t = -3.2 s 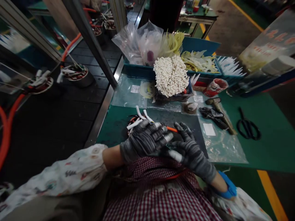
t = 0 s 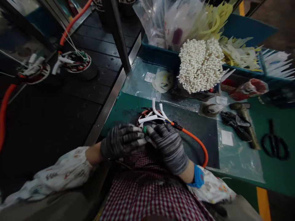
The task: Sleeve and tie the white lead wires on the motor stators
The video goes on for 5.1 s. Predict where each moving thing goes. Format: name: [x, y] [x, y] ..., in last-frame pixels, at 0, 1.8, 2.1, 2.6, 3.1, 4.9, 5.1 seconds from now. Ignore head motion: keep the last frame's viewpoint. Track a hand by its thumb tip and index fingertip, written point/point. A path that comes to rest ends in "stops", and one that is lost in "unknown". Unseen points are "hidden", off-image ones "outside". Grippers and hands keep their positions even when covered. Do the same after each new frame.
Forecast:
motor stator with white leads and orange cable: [151, 123] [161, 138] [166, 136] [170, 135] [159, 120] stops
left hand: [137, 144]/[145, 143] [163, 156]/[154, 130] [165, 146]/[165, 125] [168, 148]/[178, 126] [159, 129]/[158, 103] [166, 136]/[161, 133] [165, 136]/[161, 132]
right hand: [148, 133]/[144, 128] [163, 146]/[179, 126] [176, 143]/[185, 122] [175, 146]/[171, 137] [165, 124]/[159, 123] unknown

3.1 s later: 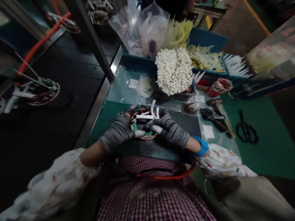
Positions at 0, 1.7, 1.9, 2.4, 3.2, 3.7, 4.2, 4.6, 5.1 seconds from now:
white tie string: hidden hidden [157, 146] [148, 123] [151, 139] [156, 133] [157, 128] [158, 124] [158, 119]
left hand: [146, 132]/[143, 108] [152, 138]/[148, 136] [152, 138]/[148, 136] [152, 137]/[150, 134] [152, 138]/[150, 133] [153, 138]/[151, 134] [140, 133]/[148, 133] [131, 134]/[136, 133] unknown

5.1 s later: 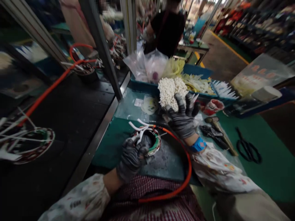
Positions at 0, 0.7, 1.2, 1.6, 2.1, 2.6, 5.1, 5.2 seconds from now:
white tie string: hidden hidden hidden hidden [146, 160] [147, 156] [144, 147] [144, 147]
small white glue bottle: [192, 124] [192, 124] [192, 124] [192, 124] [192, 124] [192, 124] hidden [192, 146]
right hand: [165, 114]/[166, 106] [165, 116]/[161, 113] [180, 150]/[187, 156] unknown

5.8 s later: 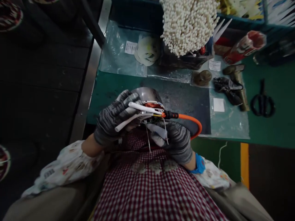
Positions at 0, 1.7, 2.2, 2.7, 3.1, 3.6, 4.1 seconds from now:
motor stator with white leads and orange cable: [147, 109] [166, 98] [158, 107] [151, 106] [149, 106] [152, 101] [144, 103]
white tie string: [166, 132] [187, 108] [178, 123] [173, 123] [169, 122] [164, 121] [158, 125]
white tie string: [148, 139] [179, 121] [161, 136] [152, 140] [147, 139] [149, 133] [147, 135]
small white glue bottle: [157, 130] [216, 93] [208, 73] stops
crumpled black rag: [228, 88] [228, 88] [228, 88] [228, 88] [228, 88] [233, 87] [236, 83]
left hand: [136, 122]/[143, 106] [177, 87]/[169, 83] [157, 109]/[161, 86] [158, 113]/[153, 92] [156, 111]/[149, 89] [149, 106]/[152, 79] [139, 114]/[133, 88]
right hand: [150, 134]/[149, 126] [215, 95]/[214, 89] [240, 84]/[246, 60] [161, 120]/[158, 119] [155, 120]/[152, 120] [228, 100]/[228, 92] [234, 123]/[231, 111]

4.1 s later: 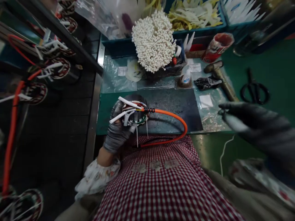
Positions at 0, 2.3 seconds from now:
right hand: [216, 116]/[212, 106] [149, 119]/[147, 119]

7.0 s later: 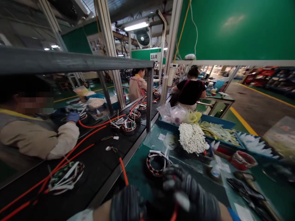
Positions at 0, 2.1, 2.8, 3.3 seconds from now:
right hand: [174, 191]/[162, 179] [179, 175]/[178, 164] [171, 170]/[173, 168] unknown

